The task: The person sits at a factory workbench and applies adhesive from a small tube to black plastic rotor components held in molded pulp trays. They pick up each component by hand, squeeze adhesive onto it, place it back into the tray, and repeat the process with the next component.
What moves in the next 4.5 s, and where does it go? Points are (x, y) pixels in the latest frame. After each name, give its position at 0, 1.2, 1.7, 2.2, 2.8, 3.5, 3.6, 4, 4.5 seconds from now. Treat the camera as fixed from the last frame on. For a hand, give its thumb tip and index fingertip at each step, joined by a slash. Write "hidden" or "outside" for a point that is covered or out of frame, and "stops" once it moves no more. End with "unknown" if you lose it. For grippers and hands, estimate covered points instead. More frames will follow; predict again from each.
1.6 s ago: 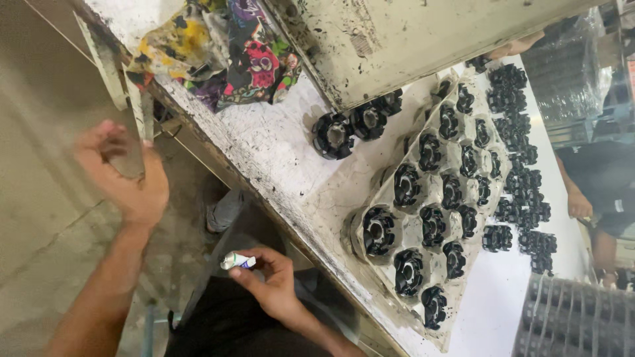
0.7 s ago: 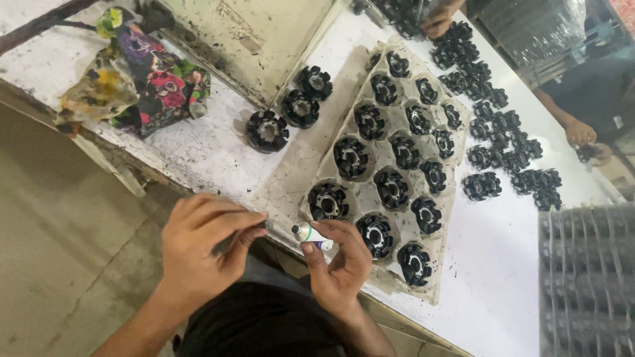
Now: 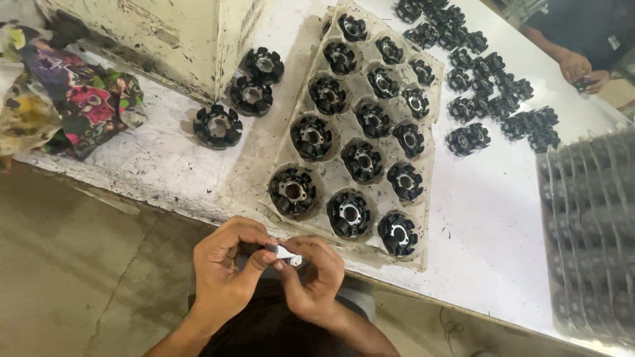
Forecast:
small rolled-up adhesive tube: (284, 255) (290, 251) (288, 245) (285, 254) (280, 267) (279, 272) (287, 277) (299, 279) (422, 268)
black pointed tube nozzle: (266, 247) (266, 245) (264, 237) (260, 244) (253, 263) (253, 266) (261, 270) (280, 275) (335, 259)
left hand: (273, 251)/(269, 244) (275, 246)/(274, 241) (270, 241)/(252, 216) (275, 251)/(244, 212) (268, 270)/(243, 237) (260, 270)/(228, 257) (266, 273)/(234, 257) (300, 281)/(272, 245) (406, 174)/(407, 159)
right hand: (280, 259)/(289, 247) (289, 255)/(288, 250) (285, 253)/(283, 250) (276, 264)/(290, 253) (283, 287)/(296, 251) (277, 294)/(310, 263) (285, 291)/(309, 266) (309, 265)/(299, 277) (433, 271)/(420, 262)

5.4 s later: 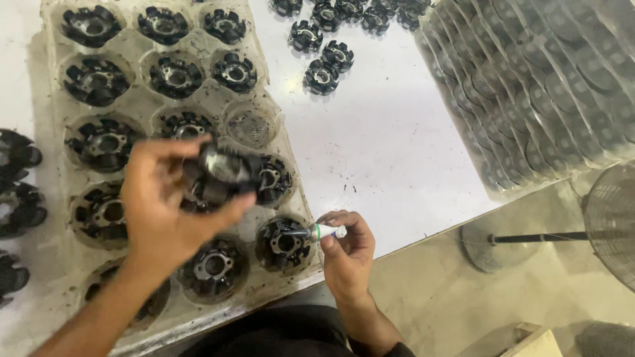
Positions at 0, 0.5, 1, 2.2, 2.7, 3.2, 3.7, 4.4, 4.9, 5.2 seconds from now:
small rolled-up adhesive tube: (326, 232) (353, 234) (318, 232) (266, 277) (265, 285) (271, 281) (290, 301) (283, 303) stops
black pointed tube nozzle: (297, 233) (325, 232) (293, 239) (233, 270) (235, 274) (241, 271) (257, 292) (256, 291) stops
black plastic rotor: (224, 173) (249, 124) stops
black plastic rotor: (176, 76) (179, 75) (181, 74) (187, 271) (192, 269) (188, 264) (166, 281) (187, 284) (193, 276) (182, 269)
left hand: (251, 199)/(201, 150) (224, 87)/(200, 80) (211, 84)/(175, 64) (147, 263)/(190, 234) (155, 262)/(194, 235) (140, 253)/(184, 225) (148, 307)/(189, 260) (183, 307)/(210, 258) (169, 298)/(203, 252) (135, 274)/(179, 235)
right hand: (327, 240)/(335, 228) (350, 241)/(359, 228) (322, 235)/(321, 222) (260, 283)/(280, 272) (253, 289)/(275, 284) (264, 286)/(282, 279) (280, 302)/(299, 302) (282, 301)/(290, 305) (282, 301)/(289, 305) (274, 303)/(290, 305)

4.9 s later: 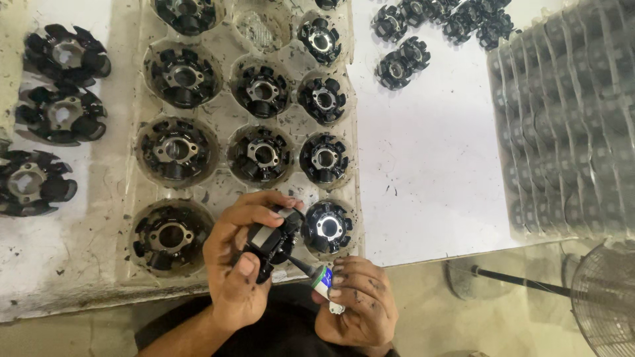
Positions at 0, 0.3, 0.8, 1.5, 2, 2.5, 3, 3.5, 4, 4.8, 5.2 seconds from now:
small rolled-up adhesive tube: (326, 286) (324, 283) (372, 250) (399, 237) (375, 193) (336, 216) (338, 226) (349, 234) (340, 236) (330, 241) (328, 244)
black pointed tube nozzle: (302, 266) (300, 264) (342, 244) (377, 222) (344, 177) (309, 194) (313, 203) (325, 210) (316, 213) (309, 221) (308, 225)
black plastic rotor: (272, 241) (262, 232) (265, 13) stops
black plastic rotor: (319, 41) (319, 41) (319, 41) (341, 42) (306, 123) (293, 182) (294, 192) (279, 194) (280, 200) (278, 203) (276, 205)
left hand: (248, 257)/(275, 218) (215, 223)/(254, 194) outside (354, 55)/(329, 35) (282, 146)/(286, 77) (280, 180)/(306, 142) (283, 186)/(308, 148) (233, 175)/(268, 141) (237, 176)/(272, 153) (235, 178)/(275, 160) (229, 179)/(275, 164)
right hand: (321, 283)/(336, 290) (316, 284)/(337, 291) (368, 258)/(388, 242) (400, 245)/(414, 237) (369, 203)/(385, 194) (337, 216)/(352, 219) (347, 229)/(361, 228) (339, 226)/(360, 239) (336, 229)/(357, 243) (326, 233)/(349, 247) (326, 238)/(345, 250)

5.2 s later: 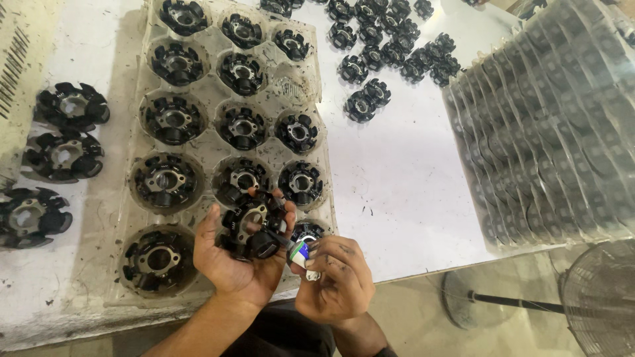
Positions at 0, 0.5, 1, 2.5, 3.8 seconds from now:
small rolled-up adhesive tube: (302, 257) (311, 258) (357, 244) (351, 242) (320, 275)
black pointed tube nozzle: (283, 241) (290, 243) (335, 226) (331, 226) (295, 261)
black plastic rotor: (297, 132) (297, 132) (297, 132) (295, 136) (264, 233)
black plastic rotor: (253, 224) (248, 219) (262, 194) (291, 84) (291, 84)
left hand: (212, 205)/(253, 190) (206, 199)/(248, 182) (258, 192)/(272, 165) (308, 150)/(289, 135) (234, 214)/(271, 192)
right hand: (300, 252)/(317, 261) (308, 262)/(326, 259) (351, 250)/(370, 243) (344, 249)/(362, 243) (308, 273)/(329, 276)

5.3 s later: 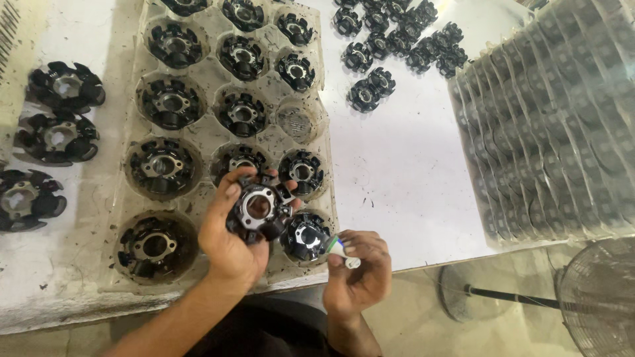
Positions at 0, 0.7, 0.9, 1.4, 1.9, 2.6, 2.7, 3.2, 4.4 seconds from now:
small rolled-up adhesive tube: (340, 252) (374, 230) (338, 214) (20, 248) outside outside stops
black pointed tube nozzle: (319, 241) (352, 220) (327, 208) outside outside outside stops
black plastic rotor: (260, 208) (290, 132) (296, 118) stops
left hand: (233, 188)/(254, 172) (304, 129)/(316, 113) (291, 211)/(292, 188) (20, 277)/outside outside outside outside outside (222, 270)/(216, 235)
right hand: (333, 250)/(349, 250) (377, 233)/(383, 226) (349, 222)/(347, 210) (202, 276)/(212, 232) (200, 280)/(203, 262) (205, 282)/(209, 270) (205, 282)/(208, 271) (208, 282)/(210, 273) (264, 289)/(270, 237)

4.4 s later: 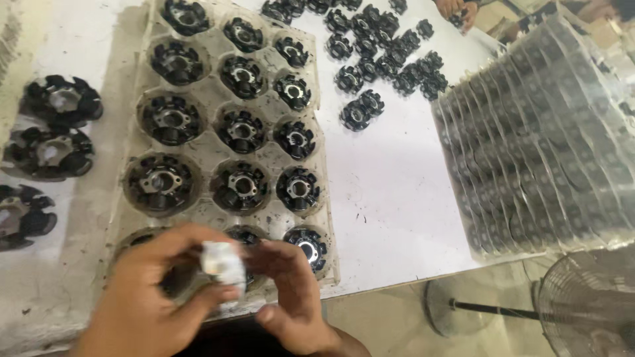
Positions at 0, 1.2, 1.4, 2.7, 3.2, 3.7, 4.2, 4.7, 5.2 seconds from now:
black plastic rotor: (296, 139) (280, 134) (273, 173) (230, 250) (233, 250) (234, 248) (231, 238) (265, 248) (276, 253)
long blue and white adhesive tube: (224, 268) (366, 253) (363, 258) (301, 298) (310, 297) (310, 296) (359, 262) (358, 249) (329, 308)
left hand: (224, 289)/(219, 254) (279, 149)/(272, 123) (267, 189)/(262, 171) (187, 229)/(226, 214) (194, 229)/(230, 216) (193, 226)/(232, 214) (192, 252)/(226, 209) (266, 270)/(276, 222) (276, 274)/(280, 228)
right hand: (267, 308)/(271, 255) (372, 269)/(364, 252) (365, 272)/(374, 255) (304, 318)/(327, 325) (311, 310)/(334, 317) (314, 309)/(336, 314) (373, 266)/(379, 260) (369, 260)/(374, 252) (326, 313)/(355, 326)

